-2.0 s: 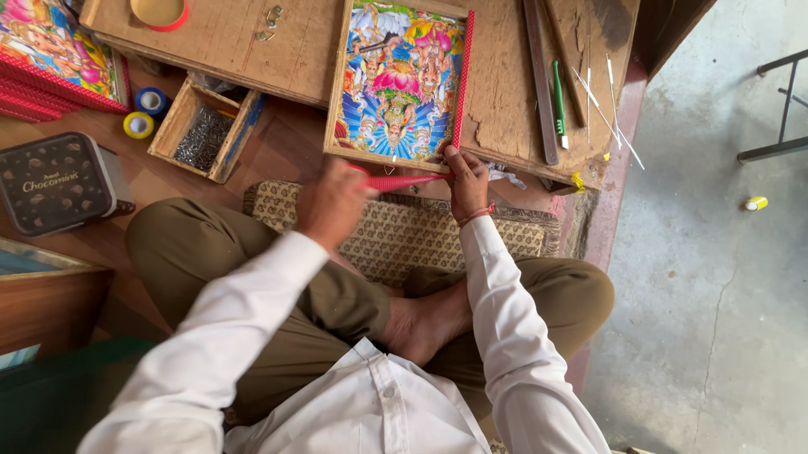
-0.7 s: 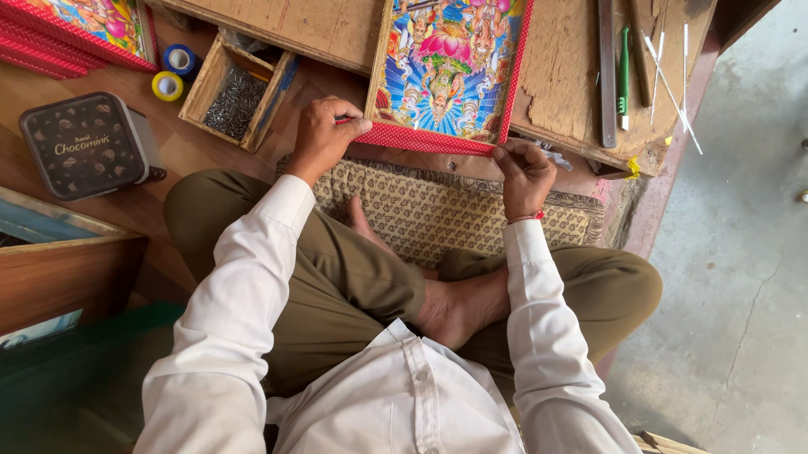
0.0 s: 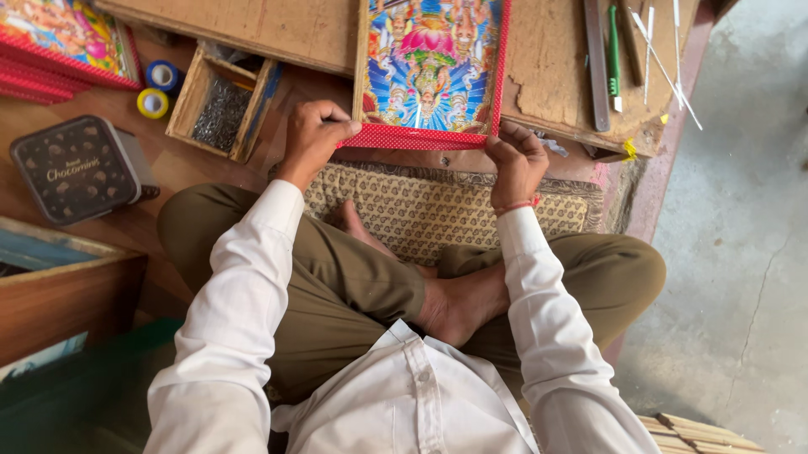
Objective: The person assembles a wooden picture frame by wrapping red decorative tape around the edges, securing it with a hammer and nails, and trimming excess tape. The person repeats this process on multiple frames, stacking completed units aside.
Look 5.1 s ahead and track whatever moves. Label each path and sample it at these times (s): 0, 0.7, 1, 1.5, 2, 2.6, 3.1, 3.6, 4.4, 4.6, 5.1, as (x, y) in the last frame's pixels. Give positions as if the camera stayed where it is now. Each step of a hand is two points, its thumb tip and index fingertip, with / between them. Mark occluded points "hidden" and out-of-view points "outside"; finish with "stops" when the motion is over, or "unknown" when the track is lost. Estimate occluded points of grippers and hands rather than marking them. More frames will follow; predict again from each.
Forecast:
wooden picture frame with colorful deity print: (429, 57) (429, 40) (443, 40) (454, 84) (437, 119) (462, 123) (460, 128) (454, 122) (449, 128) (429, 127) (423, 117)
roll of red dotted tape: (338, 134) (355, 152) (379, 164) (577, 124) hidden hidden (567, 142) (571, 121) stops
left hand: (359, 124)/(351, 125) (372, 130)/(372, 133) (395, 138)/(391, 139) (410, 86)/(360, 21) (408, 120)/(364, 68) (484, 89)/(471, 102) (487, 98)/(465, 108) (487, 86)/(470, 89) (448, 87)/(432, 87) (430, 70)/(424, 45) (376, 79)/(377, 82)
right hand: (494, 134)/(502, 125) (383, 123)/(388, 116) (413, 121)/(417, 118) (535, 145)/(534, 117) (520, 116)/(496, 99) (514, 128)/(519, 106) (526, 100)/(529, 109) (477, 142)/(490, 107) (451, 121)/(449, 102) (446, 116)/(446, 99) (446, 115)/(449, 97)

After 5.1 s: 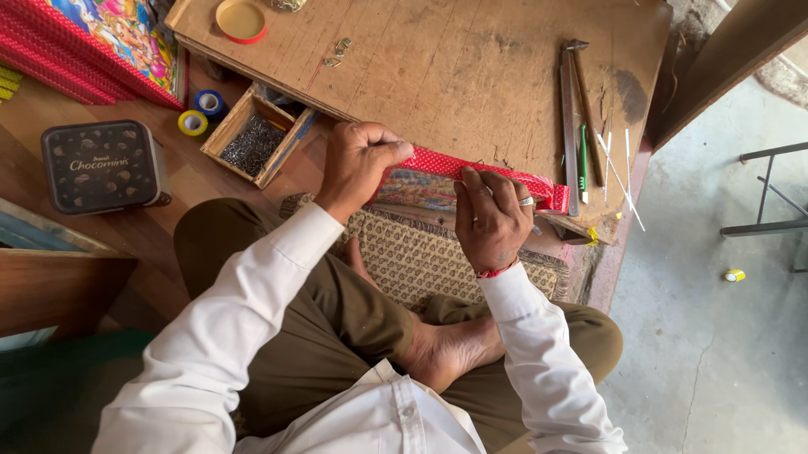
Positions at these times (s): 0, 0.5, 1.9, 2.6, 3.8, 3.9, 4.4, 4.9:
wooden picture frame with colorful deity print: (442, 180) (473, 190) (434, 185) (439, 186) (459, 189) (459, 189) (459, 191) (459, 197)
long flat metal file: (568, 132) (568, 132) (559, 134) (556, 120) stops
strip of clear tape: hidden hidden hidden (570, 203) (527, 186) (527, 188) (521, 185) (544, 154)
left hand: (409, 144)/(407, 147) (405, 148)/(402, 156) (373, 145)/(366, 149) (385, 147)/(378, 149) (411, 147)/(407, 158) (413, 149)/(407, 160) (413, 153)/(407, 165) (413, 169)/(407, 180)
right hand: (461, 181)/(467, 168) (429, 184)/(423, 166) (531, 200)/(541, 198) (536, 217)/(548, 201) (525, 235)/(543, 196) (517, 233)/(536, 195) (502, 223)/(524, 186) (506, 214)/(540, 174)

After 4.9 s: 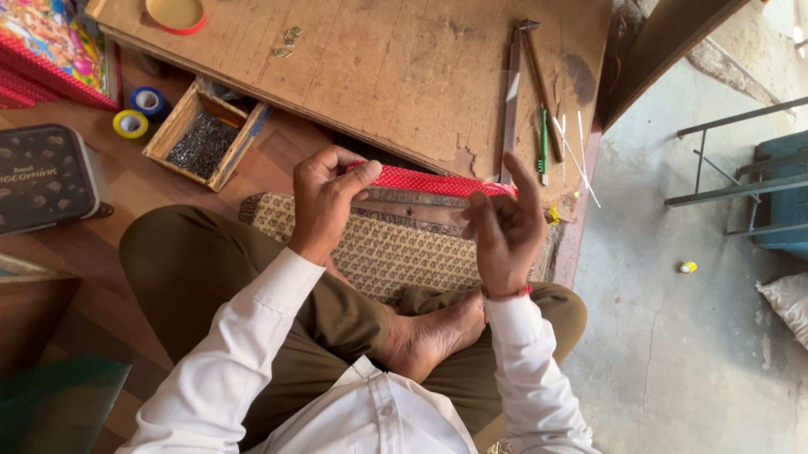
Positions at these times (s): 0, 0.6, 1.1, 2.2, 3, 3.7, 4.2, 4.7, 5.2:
wooden picture frame with colorful deity print: (423, 187) (423, 189) (425, 196) (412, 167) (422, 173) (415, 169) (418, 162) (420, 162) (413, 173)
strip of clear tape: (502, 139) (461, 144) (569, 143) hidden hidden hidden hidden hidden hidden
left hand: (375, 160)/(369, 172) (377, 162)/(370, 175) (373, 174)/(370, 180) (360, 127)/(342, 118) (405, 167)/(410, 153) (383, 148)/(374, 117) (416, 152)/(422, 126) (406, 154)/(442, 132) (432, 135)/(427, 135)
right hand: (470, 201)/(500, 159) (447, 202)/(472, 158) (541, 170)/(570, 128) (444, 171)/(445, 157) (441, 175)/(447, 159) (472, 170)/(480, 145) (380, 204)/(401, 200) (377, 226)/(399, 202) (435, 168)/(456, 137)

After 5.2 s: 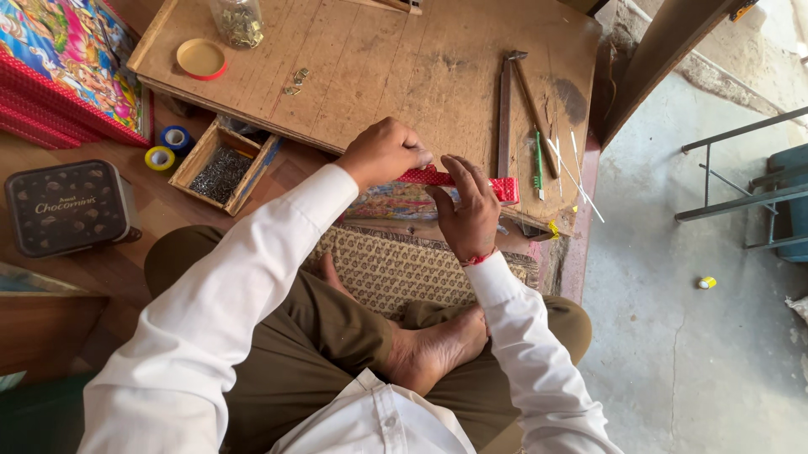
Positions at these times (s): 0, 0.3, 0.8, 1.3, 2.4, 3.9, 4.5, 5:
wooden picture frame with colorful deity print: (410, 193) (410, 195) (413, 196) (420, 195) (397, 134) (390, 146) (394, 150) (396, 152)
roll of red dotted tape: (508, 190) (508, 190) (508, 190) (508, 190) (508, 190) (306, 182) (302, 180) (291, 177)
left hand: (428, 158)/(423, 158) (428, 166)/(420, 167) (412, 144)/(414, 144) (391, 174)/(391, 170) (323, 160)/(326, 159) (306, 198)/(288, 190) (313, 193)/(303, 175) (313, 181)/(306, 176)
right hand: (431, 187)/(448, 158) (428, 189)/(445, 157) (431, 195)/(428, 176) (463, 193)/(464, 181) (468, 194)/(461, 189) (452, 198)/(444, 198) (454, 226)/(458, 211) (456, 220)/(460, 217)

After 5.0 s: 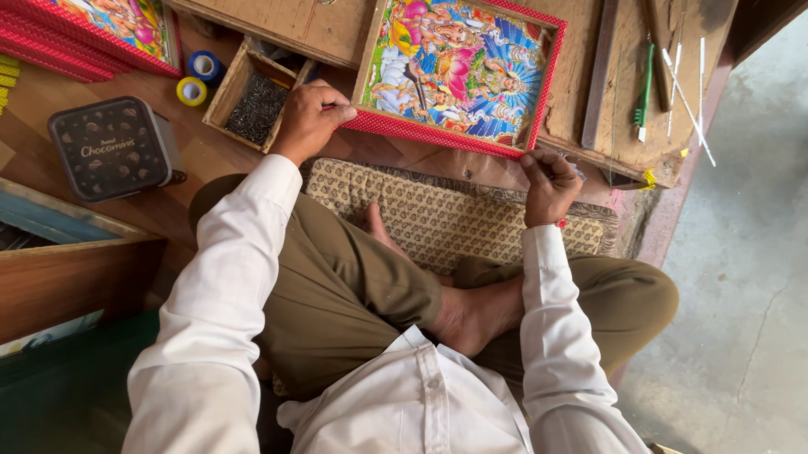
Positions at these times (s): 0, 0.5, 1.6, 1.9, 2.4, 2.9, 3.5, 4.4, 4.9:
wooden picture frame with colorful deity print: (457, 71) (455, 77) (458, 71) (458, 70) (459, 69) (505, 60) (459, 141) (471, 152) (472, 153)
roll of red dotted tape: (331, 113) (333, 114) (344, 127) (343, 129) (341, 131) (590, 172) stops
left hand: (359, 111)/(351, 104) (359, 112)/(352, 108) (362, 119)/(355, 121) (364, 119)/(360, 121) (364, 118)/(363, 122) (392, 134)/(371, 111) (438, 166)/(431, 148) (468, 122)/(459, 131) (478, 131)/(458, 132)
right hand: (525, 158)/(530, 154) (527, 156)/(531, 153) (539, 135)/(548, 133) (444, 120)/(478, 136) (407, 107)/(407, 105) (510, 132)/(512, 122) (513, 142)/(491, 133) (516, 152)/(526, 146) (529, 144)/(537, 149)

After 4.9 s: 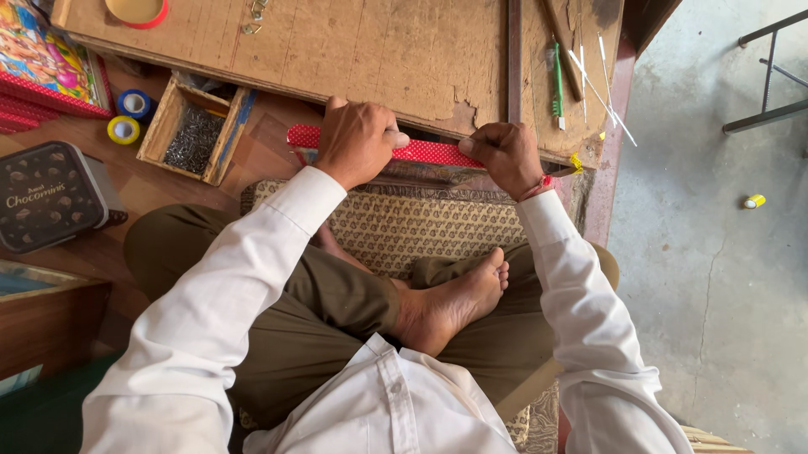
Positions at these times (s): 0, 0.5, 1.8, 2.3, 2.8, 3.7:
wooden picture frame with colorful deity print: (410, 159) (421, 160) (401, 158) (388, 147) (411, 155) (421, 157)
left hand: (411, 137)/(393, 140) (431, 140)/(410, 147) (403, 112)/(389, 93) (318, 121)/(317, 126) (322, 120)/(319, 128) (343, 157)/(349, 125)
right hand: (462, 145)/(470, 148) (461, 145)/(470, 147) (432, 173)/(433, 144) (434, 172)/(436, 143) (364, 171)/(355, 150) (364, 160)/(365, 123)

